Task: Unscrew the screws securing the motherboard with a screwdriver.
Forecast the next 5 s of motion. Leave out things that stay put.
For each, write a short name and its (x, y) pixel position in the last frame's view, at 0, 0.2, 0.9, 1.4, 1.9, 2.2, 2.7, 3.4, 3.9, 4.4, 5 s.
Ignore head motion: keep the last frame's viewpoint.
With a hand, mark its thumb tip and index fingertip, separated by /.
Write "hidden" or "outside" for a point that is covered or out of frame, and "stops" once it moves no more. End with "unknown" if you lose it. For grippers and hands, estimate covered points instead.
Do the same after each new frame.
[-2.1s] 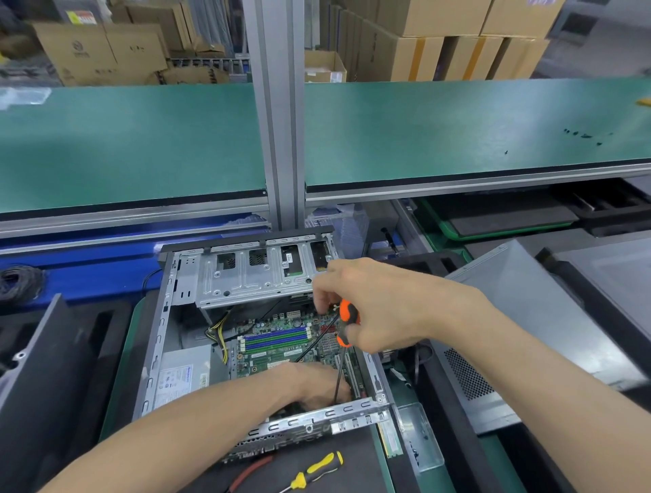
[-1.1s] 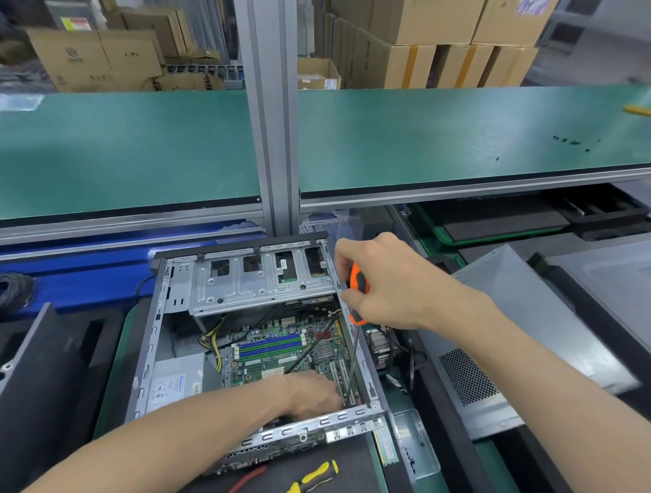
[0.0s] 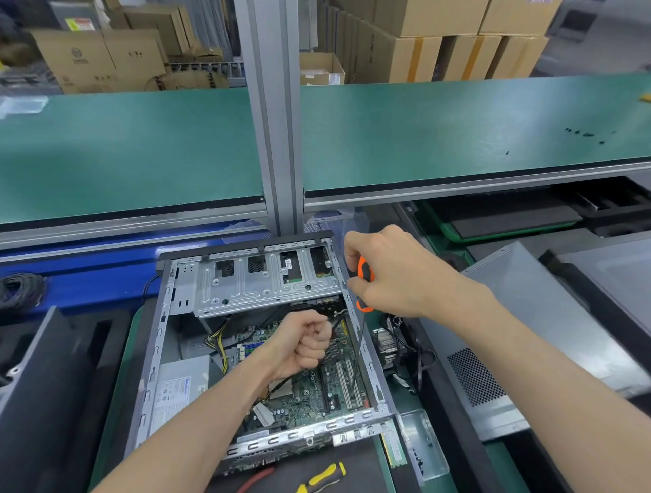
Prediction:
orange-handled long screwdriver: (364, 307) (362, 307) (353, 311) (348, 310) (342, 310) (342, 312) (347, 327) (358, 360) (371, 369) (355, 377) (363, 372)
left hand: (330, 324)/(315, 333) (352, 362)/(353, 355) (358, 378)/(360, 375) (358, 378)/(359, 374) (354, 381)/(355, 378) (354, 382)/(357, 379) (357, 389)/(360, 386) (351, 398)/(346, 402) (361, 392)/(350, 396) (361, 392)/(352, 392) (357, 393)/(341, 400)
right hand: (356, 276)/(356, 269) (353, 275)/(353, 267) (333, 279)/(337, 266) (327, 279)/(333, 267) (322, 280)/(328, 267) (324, 283)/(330, 271) (315, 304)/(352, 285) (334, 332)/(350, 331) (350, 277)/(364, 337) (338, 311)/(362, 330) (333, 334)/(360, 327)

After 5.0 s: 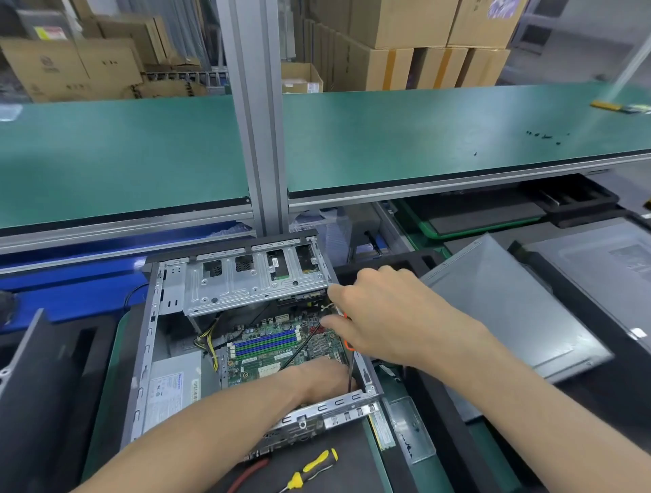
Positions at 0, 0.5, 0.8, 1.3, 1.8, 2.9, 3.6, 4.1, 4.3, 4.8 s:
orange-handled long screwdriver: (350, 348) (359, 346) (360, 345) (354, 344) (354, 340) (358, 327) (353, 335) (352, 343) (355, 339) (360, 338)
right hand: (321, 315)/(345, 307) (333, 311)/(345, 308) (333, 319)/(359, 305) (328, 310)/(346, 306) (335, 311)/(345, 305) (343, 326)/(344, 308) (349, 317)/(344, 315) (360, 328)/(334, 325) (326, 309)/(351, 295) (326, 302)/(355, 292)

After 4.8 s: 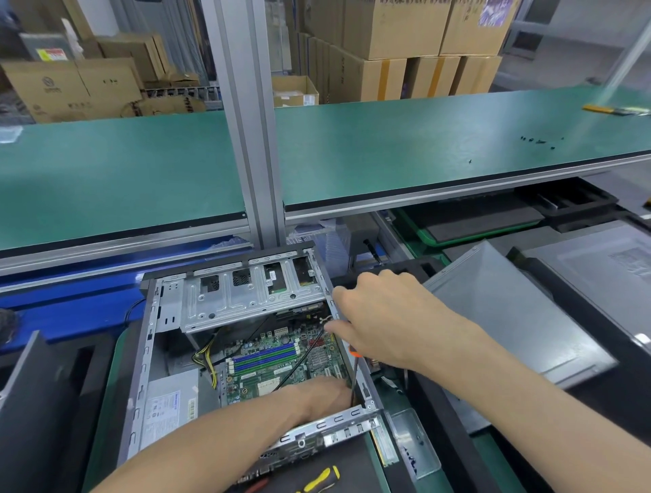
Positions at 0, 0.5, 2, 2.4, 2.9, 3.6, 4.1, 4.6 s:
orange-handled long screwdriver: (356, 355) (355, 354) (351, 352) (344, 342) (337, 302) stops
left hand: (345, 401)/(343, 398) (345, 399)/(342, 397) (350, 397)/(342, 400) (342, 394)/(339, 398) (325, 389)/(316, 387) (295, 327)/(282, 338) (302, 350)/(316, 312) (323, 338)/(327, 330)
right hand: (321, 319)/(350, 307) (322, 318)/(347, 308) (361, 335)/(332, 326) (335, 313)/(325, 293) (319, 278)/(318, 251) (323, 283)/(324, 258) (323, 282)/(323, 258) (318, 280)/(322, 256)

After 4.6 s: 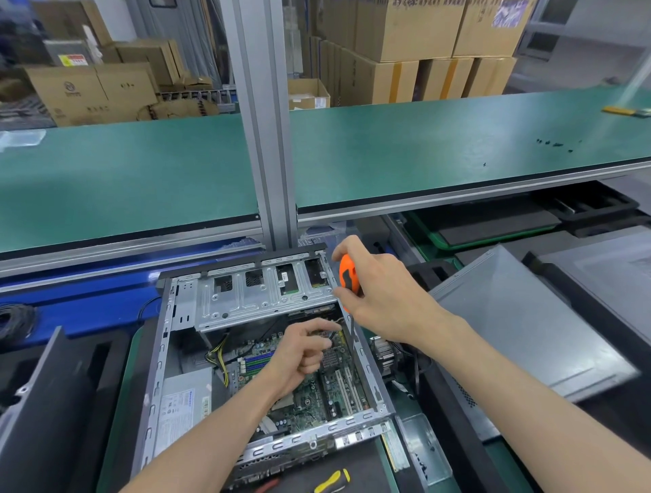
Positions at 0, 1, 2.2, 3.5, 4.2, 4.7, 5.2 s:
orange-handled long screwdriver: (350, 308) (344, 309) (435, 292) (442, 343) (418, 334) (337, 360) (296, 474)
left hand: (335, 340)/(338, 333) (352, 356)/(353, 348) (430, 325)/(432, 336) (442, 383)/(462, 401) (392, 291)/(402, 287) (303, 338)/(304, 340) outside
right hand: (332, 283)/(337, 259) (331, 306)/(347, 313) (446, 310)/(451, 332) (463, 362)/(470, 377) (437, 350)/(452, 368) (367, 371)/(376, 377) (315, 480)/(333, 485)

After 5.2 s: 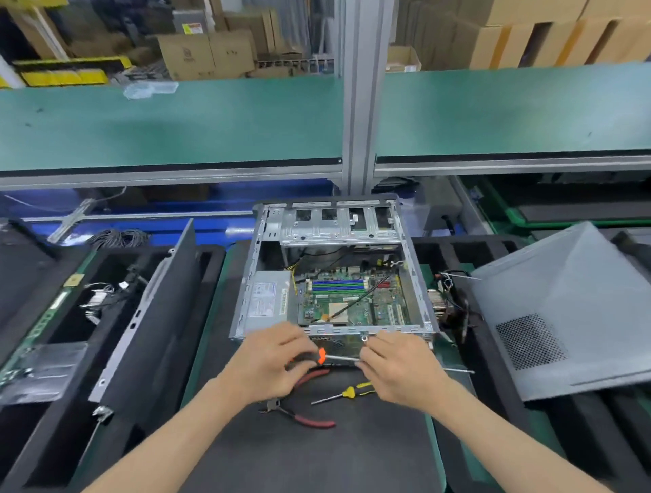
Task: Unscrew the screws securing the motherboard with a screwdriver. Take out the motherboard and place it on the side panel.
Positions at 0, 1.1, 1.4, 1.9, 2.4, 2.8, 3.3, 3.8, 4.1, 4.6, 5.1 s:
orange-handled long screwdriver: (346, 359) (331, 392) stops
left hand: (315, 357)/(313, 353) (342, 315)/(335, 313) (347, 297)/(342, 296) (331, 302)/(329, 293) (327, 295)/(318, 271) (322, 296)/(317, 270) (315, 292)/(326, 276) (314, 290)/(325, 273) (314, 285)/(321, 267) (323, 282)/(316, 266) (330, 304)/(329, 310)
right hand: (362, 361)/(377, 366) (346, 308)/(347, 310) (348, 295)/(351, 296) (360, 319)/(348, 308) (362, 317)/(362, 318) (366, 311)/(365, 299) (373, 295)/(394, 271) (364, 288)/(390, 274) (364, 283)/(386, 279) (373, 283)/(385, 269) (367, 303)/(363, 304)

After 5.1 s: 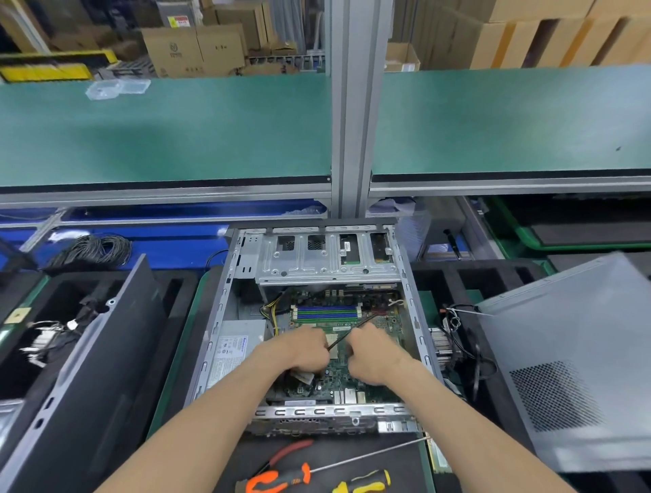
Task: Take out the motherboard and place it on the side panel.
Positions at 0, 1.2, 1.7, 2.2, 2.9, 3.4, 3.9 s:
left hand: (316, 358)/(314, 363) (296, 382)/(303, 379) (308, 374)/(307, 371) (283, 346)/(314, 305) (301, 355)/(300, 349) (306, 377)/(305, 356) (296, 367)/(302, 352)
right hand: (360, 357)/(356, 356) (358, 380)/(339, 381) (353, 380)/(341, 381) (340, 384)/(343, 384) (358, 374)/(350, 378) (348, 378)/(354, 378) (351, 371)/(351, 367)

